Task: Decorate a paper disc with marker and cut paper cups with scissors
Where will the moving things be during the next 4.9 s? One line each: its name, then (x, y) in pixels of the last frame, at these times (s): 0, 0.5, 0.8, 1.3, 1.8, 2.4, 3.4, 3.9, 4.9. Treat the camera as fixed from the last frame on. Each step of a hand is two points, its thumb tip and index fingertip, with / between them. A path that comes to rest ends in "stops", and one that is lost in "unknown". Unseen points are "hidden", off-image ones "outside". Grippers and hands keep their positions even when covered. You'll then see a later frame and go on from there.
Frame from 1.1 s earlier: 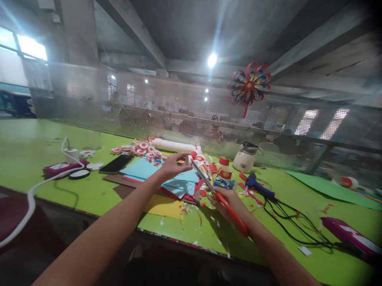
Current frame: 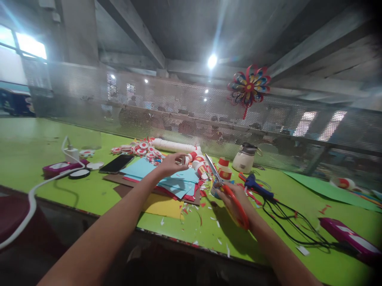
large red and yellow handled scissors: (224, 187) (217, 192) (217, 193) (217, 193) (218, 193) (218, 192) (218, 194) stops
left hand: (189, 168)/(189, 157) (187, 161)/(193, 155) (185, 159)/(191, 156) (184, 159)/(190, 155) (186, 162)/(191, 153) (186, 163)/(191, 154) stops
right hand: (216, 190)/(213, 190) (212, 198)/(206, 191) (212, 200)/(207, 198) (214, 201)/(212, 206) (213, 199)/(223, 216) (213, 197)/(224, 213) (212, 198)/(225, 212) (213, 198)/(225, 214) (208, 199)/(209, 201)

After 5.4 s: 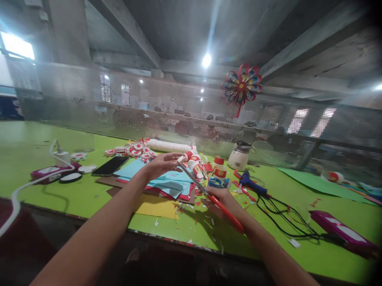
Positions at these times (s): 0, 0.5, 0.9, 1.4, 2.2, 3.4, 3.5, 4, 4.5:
large red and yellow handled scissors: (208, 195) (212, 192) (210, 193) (209, 191) (211, 192) (211, 193) (211, 193) (212, 189) (210, 188)
left hand: (178, 165)/(185, 157) (180, 164)/(185, 156) (182, 163)/(182, 152) (184, 164)/(183, 154) (184, 161)/(182, 148) (187, 166)/(187, 154) (188, 166)/(187, 155) (182, 161)/(183, 151) (171, 150)/(180, 152)
right hand: (204, 201)/(201, 201) (207, 195)/(202, 193) (207, 195)/(201, 191) (208, 194)/(200, 187) (206, 195)/(201, 192) (210, 195)/(203, 187) (211, 195)/(203, 187) (213, 193)/(205, 185) (203, 195)/(199, 191)

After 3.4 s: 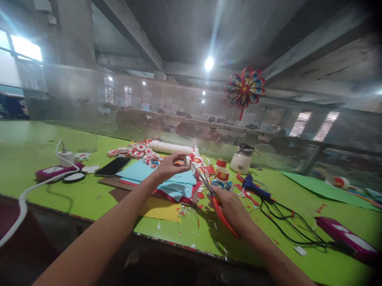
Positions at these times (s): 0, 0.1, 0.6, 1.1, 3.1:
large red and yellow handled scissors: (214, 196) (213, 196) (214, 192) (214, 191) (224, 189)
small round white paper cup base: (183, 161) (183, 161) (183, 158) (177, 157) (183, 171)
left hand: (190, 169)/(189, 156) (190, 169)/(189, 157) (185, 163)/(186, 153) (174, 152)/(183, 154) (184, 161)/(188, 168)
right hand: (213, 198)/(206, 190) (214, 199)/(206, 190) (216, 197)/(208, 188) (206, 198)/(202, 194) (226, 194)/(219, 198)

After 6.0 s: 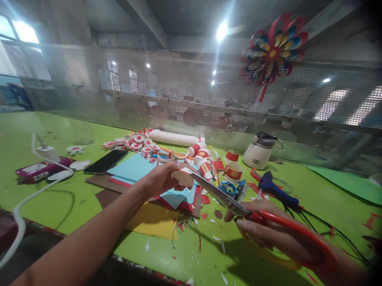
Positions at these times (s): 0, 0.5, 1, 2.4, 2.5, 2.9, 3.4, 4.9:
large red and yellow handled scissors: (247, 214) (243, 213) (242, 215) (239, 215) (239, 214) (241, 212) (237, 219) (240, 214)
small round white paper cup base: (183, 177) (185, 169) (186, 166) (186, 167) (186, 167) (186, 169) (187, 168) (189, 166)
left hand: (183, 167)/(195, 176) (184, 163)/(197, 164) (186, 166)/(196, 159) (188, 166)/(197, 162) stops
right hand: (240, 222)/(232, 227) (234, 224)/(233, 229) (227, 220)/(238, 233) (225, 218)/(230, 229) (228, 220)/(229, 229) (233, 219)/(238, 235) (224, 217)/(220, 223) (228, 215)/(219, 215)

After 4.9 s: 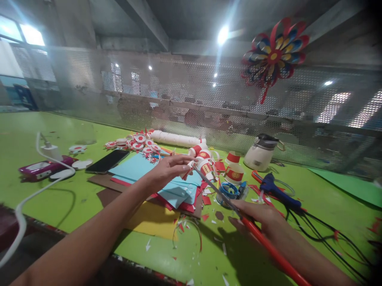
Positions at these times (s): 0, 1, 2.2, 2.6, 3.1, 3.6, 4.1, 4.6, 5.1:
large red and yellow handled scissors: (242, 215) (243, 219) (246, 202) (236, 207) (239, 206) (251, 196) (247, 202) (235, 211) (231, 206)
small round white paper cup base: (190, 166) (190, 167) (188, 165) (191, 167) (193, 170) (194, 169) (193, 163) (188, 156) (187, 159)
left hand: (191, 169)/(198, 163) (194, 169)/(198, 165) (192, 166)/(193, 163) (194, 170)/(200, 169) (196, 172)/(198, 175) (195, 171)/(201, 168) (195, 174)/(199, 157) (196, 168)/(192, 152) (196, 170)/(192, 151)
right hand: (229, 216)/(220, 216) (232, 217)/(219, 211) (236, 204)/(235, 212) (241, 212)/(228, 191) (254, 210)/(235, 193) (247, 198)/(238, 182) (237, 204)/(228, 197) (227, 209)/(219, 196) (243, 216)/(227, 192)

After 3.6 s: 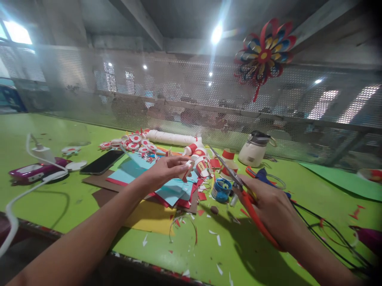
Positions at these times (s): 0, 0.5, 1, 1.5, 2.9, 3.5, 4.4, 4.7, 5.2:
large red and yellow handled scissors: (242, 189) (239, 195) (228, 204) (224, 200) (227, 197) (229, 199) stops
small round white paper cup base: (188, 166) (187, 160) (182, 154) (181, 157) (183, 162) (184, 163) stops
left hand: (189, 168)/(195, 164) (189, 171)/(193, 154) (190, 165)/(186, 149) (190, 167)/(187, 148) (187, 170)/(187, 152) (189, 170)/(188, 150) (192, 170)/(188, 149) (193, 170)/(191, 149) (193, 170)/(192, 148)
right hand: (239, 191)/(231, 177) (229, 197)/(222, 191) (221, 202)/(213, 191) (235, 209)/(220, 187) (239, 201)/(225, 185) (243, 202)/(224, 186) (242, 203)/(225, 187) (241, 202)/(226, 188) (242, 202)/(228, 190)

